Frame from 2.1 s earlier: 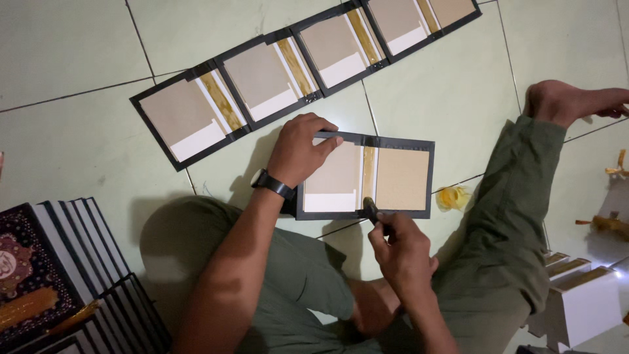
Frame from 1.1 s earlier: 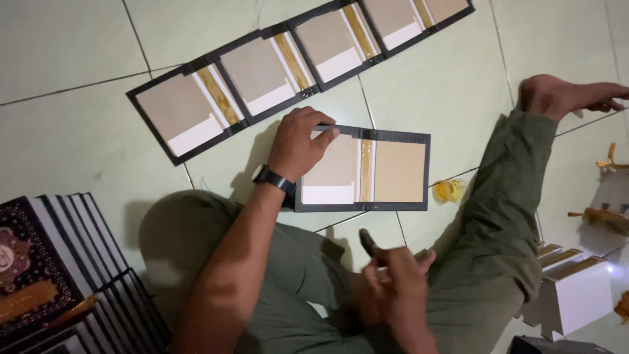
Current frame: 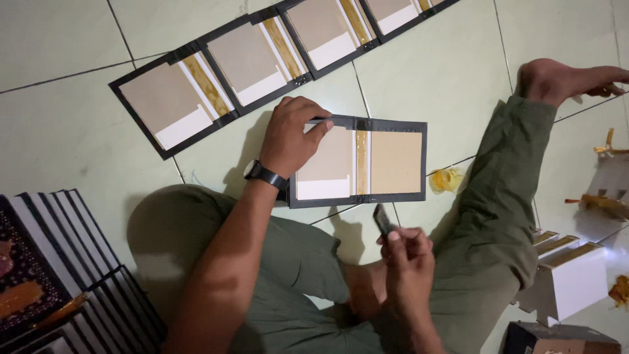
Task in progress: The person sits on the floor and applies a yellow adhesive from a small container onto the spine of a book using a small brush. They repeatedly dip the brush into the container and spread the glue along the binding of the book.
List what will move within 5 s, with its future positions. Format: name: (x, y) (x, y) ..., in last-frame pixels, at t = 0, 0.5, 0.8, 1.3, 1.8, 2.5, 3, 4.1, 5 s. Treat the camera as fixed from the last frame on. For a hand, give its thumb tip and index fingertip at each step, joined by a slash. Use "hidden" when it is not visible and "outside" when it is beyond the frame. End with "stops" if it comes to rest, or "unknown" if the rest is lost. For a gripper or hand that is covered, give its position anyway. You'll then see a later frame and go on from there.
small dark glue brush: (383, 221) (369, 231) (387, 207) (366, 209) (382, 222) (375, 194) (373, 186) (501, 217) (473, 180)
left hand: (328, 123)/(329, 117) (328, 123)/(328, 118) (327, 122)/(328, 117) (326, 123)/(328, 117) (328, 121)/(329, 118) (327, 123)/(329, 116) (327, 124)/(329, 117) (328, 120)/(329, 117) (445, 234)/(444, 197)
right hand: (391, 233)/(390, 235) (380, 236)/(379, 242) (388, 226)/(396, 217) (364, 223)/(367, 223) (381, 238)/(390, 233) (385, 192)/(386, 200) (376, 196)/(378, 191) (512, 226)/(509, 246) (483, 178)/(491, 182)

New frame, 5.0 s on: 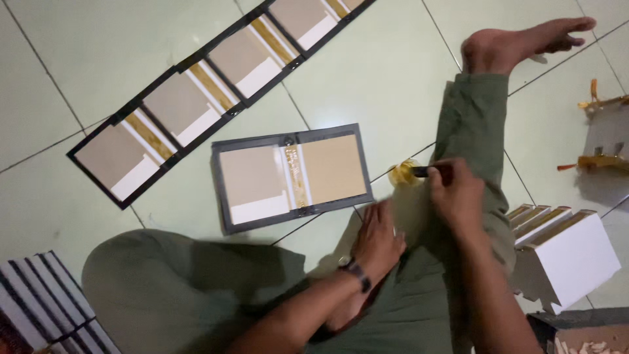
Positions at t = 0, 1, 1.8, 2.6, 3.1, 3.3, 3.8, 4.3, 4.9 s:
small dark glue brush: (423, 172) (414, 174) (505, 174) (455, 182) (461, 182) (485, 178) (379, 191) (322, 199) (320, 202)
left hand: (400, 233)/(390, 195) (406, 185)/(399, 157) (405, 184)/(395, 156) (404, 188)/(392, 157) (384, 282)/(403, 252) (263, 186)/(275, 185) (199, 127)/(195, 111) (196, 122)/(191, 107) (216, 138)/(209, 121)
right hand: (431, 168)/(442, 169) (426, 166)/(427, 169) (532, 173)/(527, 183) (473, 189)/(471, 195) (474, 190)/(475, 197) (502, 191)/(501, 193) (401, 198)/(397, 201) (340, 200)/(337, 202) (338, 203)/(335, 205)

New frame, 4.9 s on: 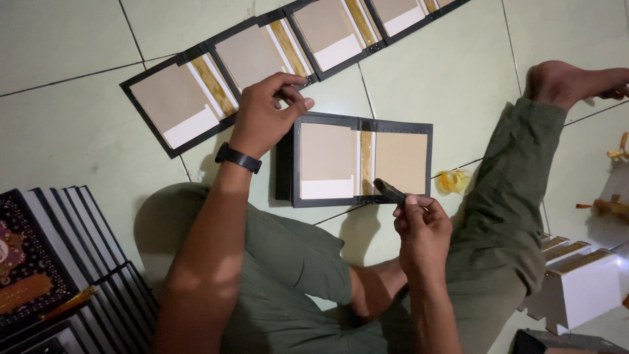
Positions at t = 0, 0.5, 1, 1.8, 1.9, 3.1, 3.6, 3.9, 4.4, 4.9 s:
small dark glue brush: (391, 192) (385, 192) (380, 203) (383, 213) (381, 210) (379, 198) (380, 184) (384, 180) (381, 173) (386, 175)
left hand: (310, 103)/(307, 84) (310, 119)/(312, 91) (309, 121)/(312, 93) (313, 119)/(313, 93) (313, 118)/(313, 93) (309, 122)/(312, 95) stops
right hand: (411, 196)/(406, 198) (402, 197)/(404, 195) (395, 210)/(398, 212) (389, 226)/(396, 223) (388, 225)/(395, 223) (390, 209)/(391, 208) (384, 193)/(389, 192) (391, 188)/(394, 185) (393, 180)/(396, 178) (395, 179)/(399, 177)

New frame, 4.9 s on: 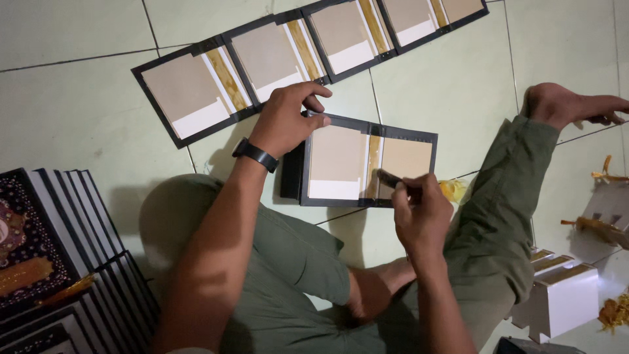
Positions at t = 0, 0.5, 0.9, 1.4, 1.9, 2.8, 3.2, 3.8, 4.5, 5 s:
small dark glue brush: (392, 181) (389, 165) (387, 173) (389, 188) (398, 188) (384, 183) (387, 181) (383, 186) (384, 173) (394, 154)
right hand: (400, 186)/(404, 184) (398, 168)/(402, 167) (401, 174)/(404, 174) (403, 193)/(407, 193) (410, 196)/(413, 193) (391, 205)/(383, 196) (396, 204)/(383, 196) (391, 210)/(380, 201) (394, 198)/(380, 189) (403, 173)/(393, 167)

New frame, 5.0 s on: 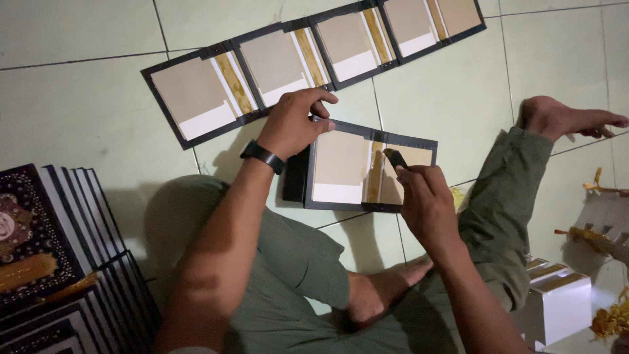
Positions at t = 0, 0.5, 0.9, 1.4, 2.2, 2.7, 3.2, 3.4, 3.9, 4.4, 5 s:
small dark glue brush: (397, 160) (395, 154) (395, 147) (400, 146) (385, 176) (440, 196) (422, 205) (442, 217) (480, 205) (476, 203) (465, 199)
left hand: (327, 125)/(334, 103) (328, 126)/(334, 103) (328, 125)/(334, 102) (328, 126)/(334, 103) (326, 125)/(333, 103) (330, 124)/(334, 105) (328, 118)/(335, 106) (330, 108)/(335, 98) (487, 262)/(472, 258) (457, 221)/(451, 186) (445, 210)/(457, 181)
right hand: (405, 178)/(396, 172) (401, 168)/(393, 162) (402, 163)/(395, 158) (404, 162)/(400, 158) (392, 198)/(382, 194) (442, 216)/(447, 205) (438, 219)/(438, 211) (461, 228)/(453, 225) (498, 210)/(499, 209) (490, 206)/(490, 207) (473, 196)/(477, 199)

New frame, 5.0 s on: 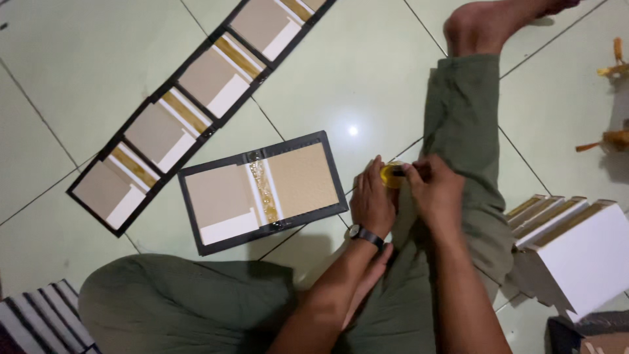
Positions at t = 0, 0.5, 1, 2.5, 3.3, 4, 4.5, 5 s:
small dark glue brush: (401, 171) (397, 175) (452, 177) (429, 189) (364, 202) (286, 216) (275, 207) (269, 198)
left hand: (386, 192)/(378, 158) (388, 191)/(377, 156) (395, 187)/(374, 158) (342, 261)/(348, 252) (164, 159)/(162, 150) (183, 163)/(182, 153) (187, 164)/(184, 153) (189, 170)/(183, 153)
right hand: (406, 165)/(416, 166) (407, 166)/(410, 169) (479, 170)/(477, 178) (440, 199)/(447, 190) (490, 107)/(542, 28) (299, 230)/(301, 220) (288, 217)/(290, 212) (279, 202)/(283, 200)

